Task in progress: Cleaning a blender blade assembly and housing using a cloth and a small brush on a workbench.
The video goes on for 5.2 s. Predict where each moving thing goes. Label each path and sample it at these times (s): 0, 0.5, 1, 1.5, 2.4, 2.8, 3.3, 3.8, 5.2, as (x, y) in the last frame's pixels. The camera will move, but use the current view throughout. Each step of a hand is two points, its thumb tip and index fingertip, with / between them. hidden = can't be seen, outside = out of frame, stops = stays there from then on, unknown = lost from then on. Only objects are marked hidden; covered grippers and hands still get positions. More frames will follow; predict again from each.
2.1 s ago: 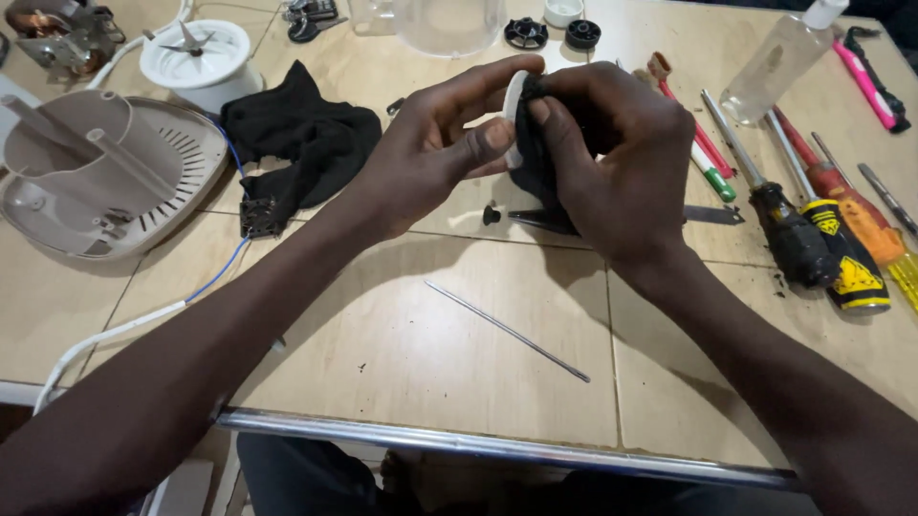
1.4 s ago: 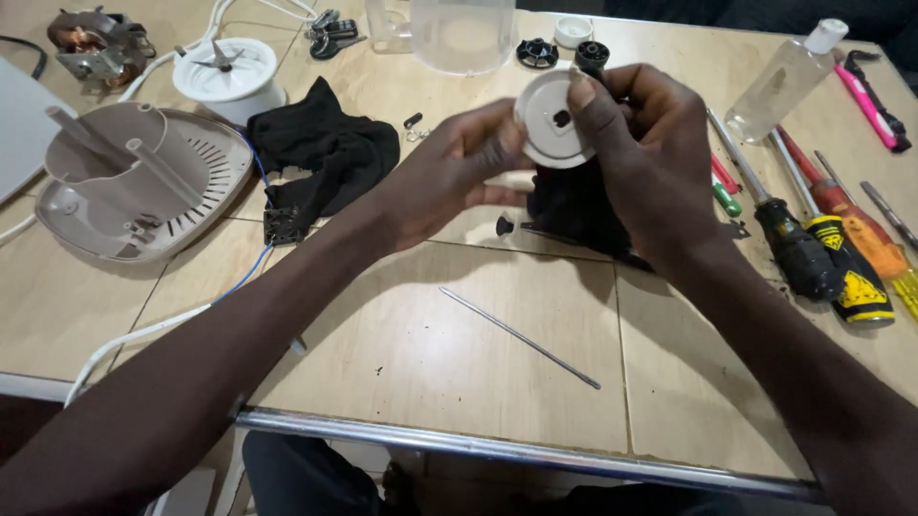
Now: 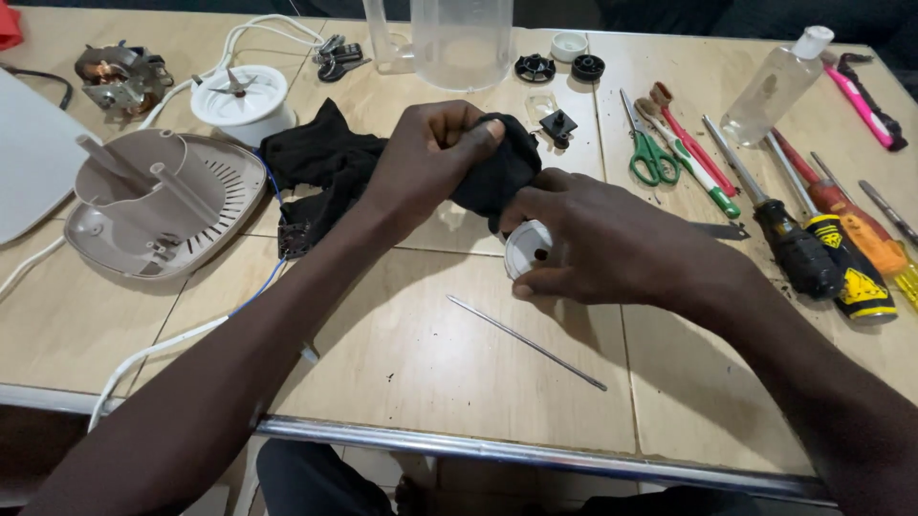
round light grey plastic disc: (532, 252) hidden hidden hidden (542, 136) (544, 140) (544, 161) (543, 147) hidden
black cleaning cloth: (496, 169) (551, 176) (518, 164) (504, 184) (508, 166) (517, 177) (508, 177) (514, 178) (508, 173)
left hand: (502, 124)/(461, 155) (535, 159)/(562, 124) (518, 124)/(493, 160) (522, 144)/(517, 139) (495, 125)/(501, 135) (503, 135)/(502, 144) (509, 133)/(503, 137) (486, 151)/(502, 138) (473, 139)/(502, 110)
right hand: (522, 295)/(510, 240) (556, 156)/(559, 123) (545, 144)/(546, 122) (527, 150)/(518, 122) (533, 146)/(532, 131) (540, 145)/(546, 141) (527, 161)/(542, 190) (545, 142)/(555, 169) (527, 151)/(549, 142)

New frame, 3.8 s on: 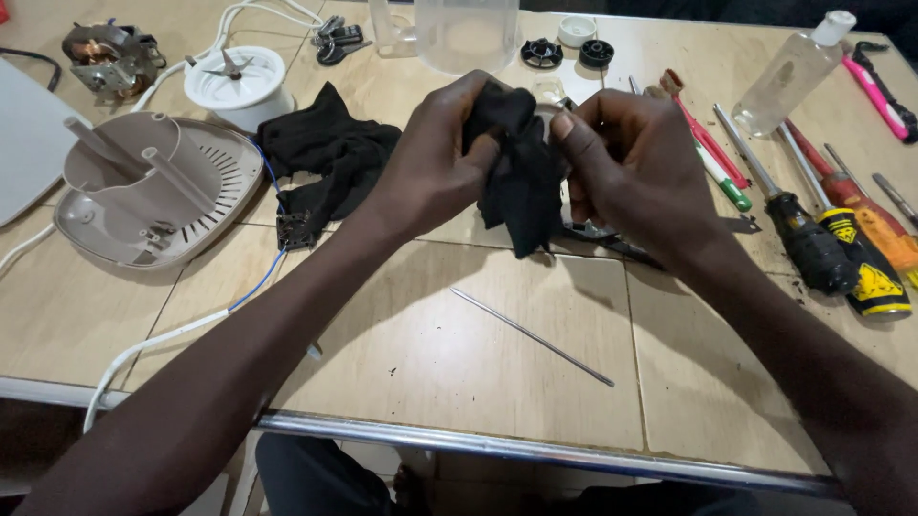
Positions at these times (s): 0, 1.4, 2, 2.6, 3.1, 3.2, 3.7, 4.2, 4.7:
black cleaning cloth: (519, 165) (514, 159) (532, 168) (563, 135) (527, 162) (536, 166) (540, 139) (520, 137) (522, 130)
left hand: (491, 136)/(507, 122) (477, 124)/(509, 92) (532, 142)/(492, 148) (530, 116)/(492, 121) (538, 131)/(529, 141) (537, 135)/(514, 164) (535, 121)/(540, 127) (526, 99)/(493, 149) (531, 119)/(513, 107)
right hand: (553, 126)/(562, 155) (534, 135)/(557, 127) (565, 116)/(588, 98) (572, 84)/(617, 110) (541, 143)/(571, 149) (543, 144)/(562, 145) (582, 144)/(590, 117) (539, 130)/(558, 140) (546, 150)/(543, 100)

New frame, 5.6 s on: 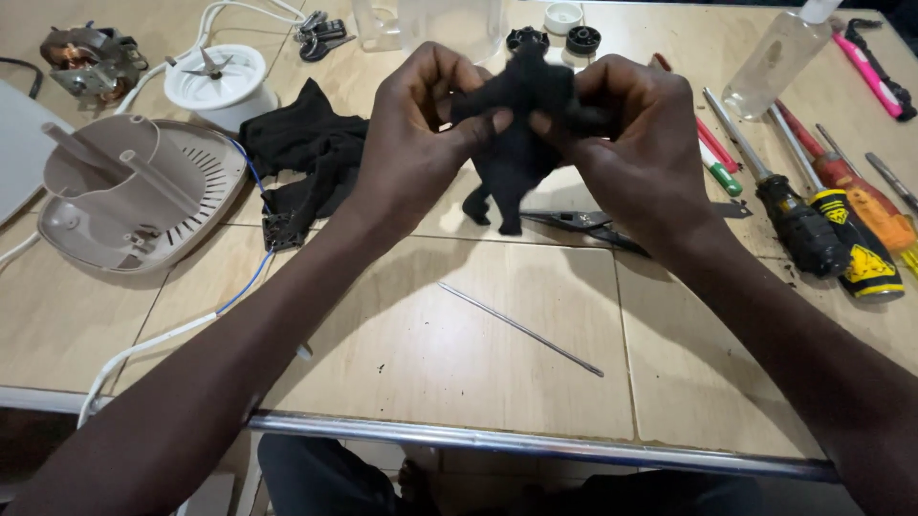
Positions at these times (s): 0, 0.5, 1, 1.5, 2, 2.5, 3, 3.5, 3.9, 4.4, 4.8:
black cleaning cloth: (519, 129) (523, 138) (506, 137) (508, 131) (490, 132) (505, 122) (516, 129) (503, 130) (514, 137) (500, 106) (500, 118)
left hand: (510, 115)/(472, 100) (509, 112)/(508, 119) (498, 134)/(502, 102) (510, 127)/(518, 105) (500, 136)/(471, 103) (513, 102)/(510, 97) (501, 97)/(495, 120) (517, 136)/(496, 136) (504, 110)/(504, 105) (472, 87)/(476, 88) (484, 92)/(487, 90)
right hand: (529, 122)/(552, 110) (513, 139)/(560, 116) (528, 152)/(516, 103) (500, 157)/(509, 104) (502, 164)/(525, 107) (506, 137)/(523, 114) (553, 78)/(571, 84) (517, 120)/(564, 94) (528, 105)/(554, 93) (571, 57)/(573, 67) (507, 131)/(530, 125)

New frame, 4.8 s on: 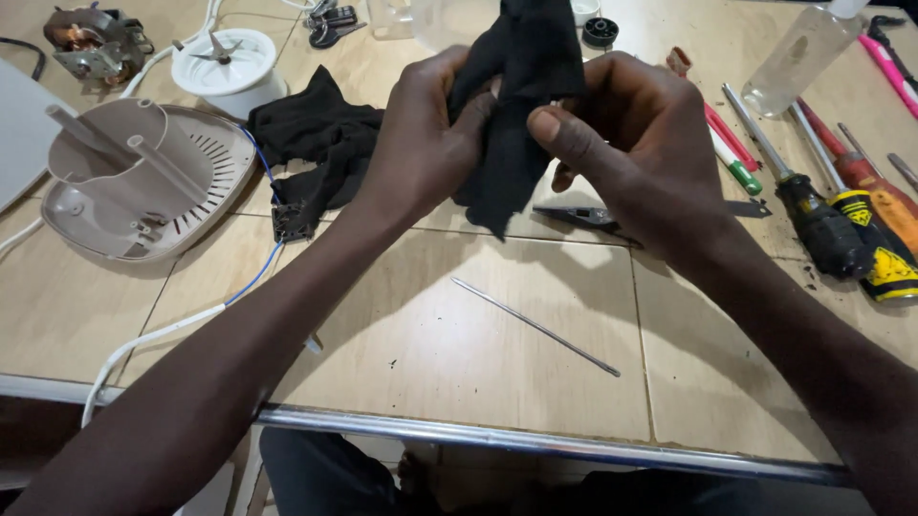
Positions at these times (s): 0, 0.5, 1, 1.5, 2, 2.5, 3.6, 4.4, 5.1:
round light grey plastic disc: hidden hidden hidden hidden (547, 104) hidden (541, 127) (540, 76) (522, 102)
black cleaning cloth: (522, 109) (516, 117) (517, 111) (527, 117) (510, 127) (510, 132) (496, 120) (497, 120) (547, 160)
left hand: (505, 81)/(507, 80) (490, 116)/(485, 114) (492, 113)/(500, 92) (515, 114)/(490, 99) (515, 133)/(526, 139) (506, 107)/(522, 105) (513, 77)/(507, 92) (509, 72)/(514, 54) (529, 140)/(533, 106)
right hand: (531, 122)/(553, 116) (542, 111)/(555, 127) (539, 122)/(550, 135) (550, 122)/(569, 107) (517, 157)/(559, 124) (554, 145)/(554, 114) (550, 104)/(564, 128) (509, 160)/(505, 100) (562, 87)/(569, 107)

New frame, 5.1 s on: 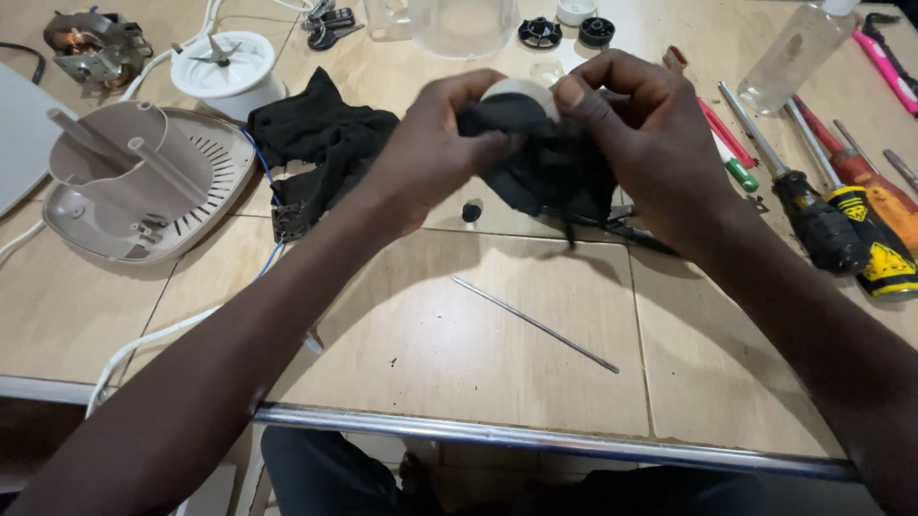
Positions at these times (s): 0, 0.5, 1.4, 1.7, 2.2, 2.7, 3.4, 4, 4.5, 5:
round light grey plastic disc: (519, 103) (512, 99) (500, 90) (504, 90) (540, 88) (550, 97) (517, 101) (519, 118) (532, 97) (544, 76)
black cleaning cloth: (545, 161) (541, 150) (530, 151) (516, 152) (527, 160) (510, 151) (512, 174) (526, 190) (520, 176) (516, 163)
left hand: (526, 141)/(530, 107) (511, 116)/(543, 80) (513, 119)/(523, 75) (518, 117)/(508, 79) (520, 120)/(549, 57) (527, 92)/(532, 90) (528, 119)/(533, 119) (537, 159)/(528, 123) (508, 84)/(495, 137) (507, 84)/(512, 118)
right hand: (558, 88)/(566, 107) (559, 97)/(568, 120) (548, 109)/(560, 117) (538, 121)/(547, 107) (552, 93)/(575, 108) (554, 115)/(573, 126) (535, 123)/(553, 148) (554, 91)/(572, 142) (546, 103)/(549, 140) (571, 78)/(578, 111)

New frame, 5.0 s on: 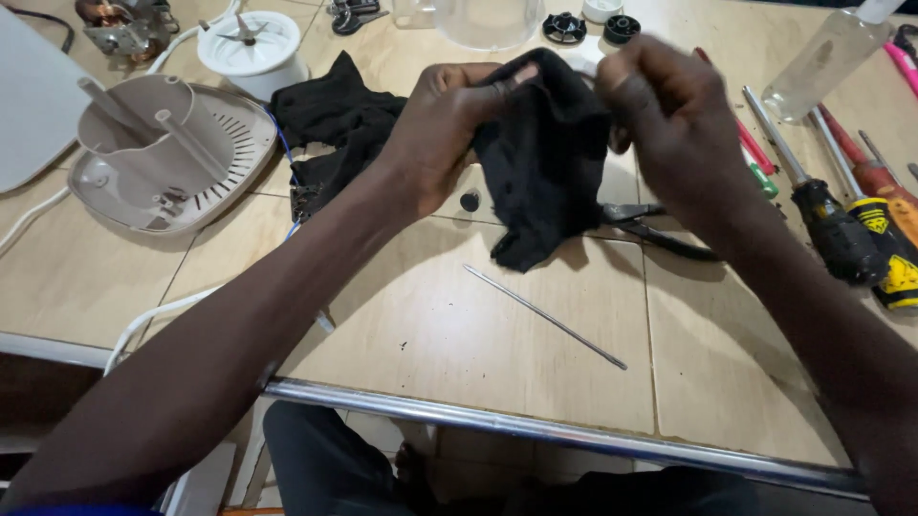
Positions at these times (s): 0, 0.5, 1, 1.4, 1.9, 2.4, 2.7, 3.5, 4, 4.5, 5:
round light grey plastic disc: (577, 69) (573, 104) (571, 135) (575, 114) (582, 86) (614, 50) (582, 83) (590, 82) (567, 58) (502, 28) (573, 69)
black cleaning cloth: (542, 155) (525, 179) (532, 188) (538, 182) (543, 163) (535, 153) (534, 167) (497, 144) (510, 165) (512, 147) (573, 148)
left hand: (539, 75)/(541, 109) (546, 103)/(556, 106) (534, 134)/(555, 93) (551, 99)/(553, 118) (541, 100)/(541, 80) (527, 72)/(532, 58) (549, 81)/(549, 90) (473, 64)/(482, 55) (560, 92)/outside outside (571, 96)/(596, 6)
right hand: (604, 72)/(608, 106) (553, 143)/(580, 164) (582, 92)/(590, 110) (568, 109)/(561, 117) (592, 96)/(589, 81) (643, 41)/(642, 27) (585, 91)/(605, 87) (620, 80)/(623, 66) (594, 69)/(559, 76) (564, 115)/(565, 113) (583, 81)/(600, 77)

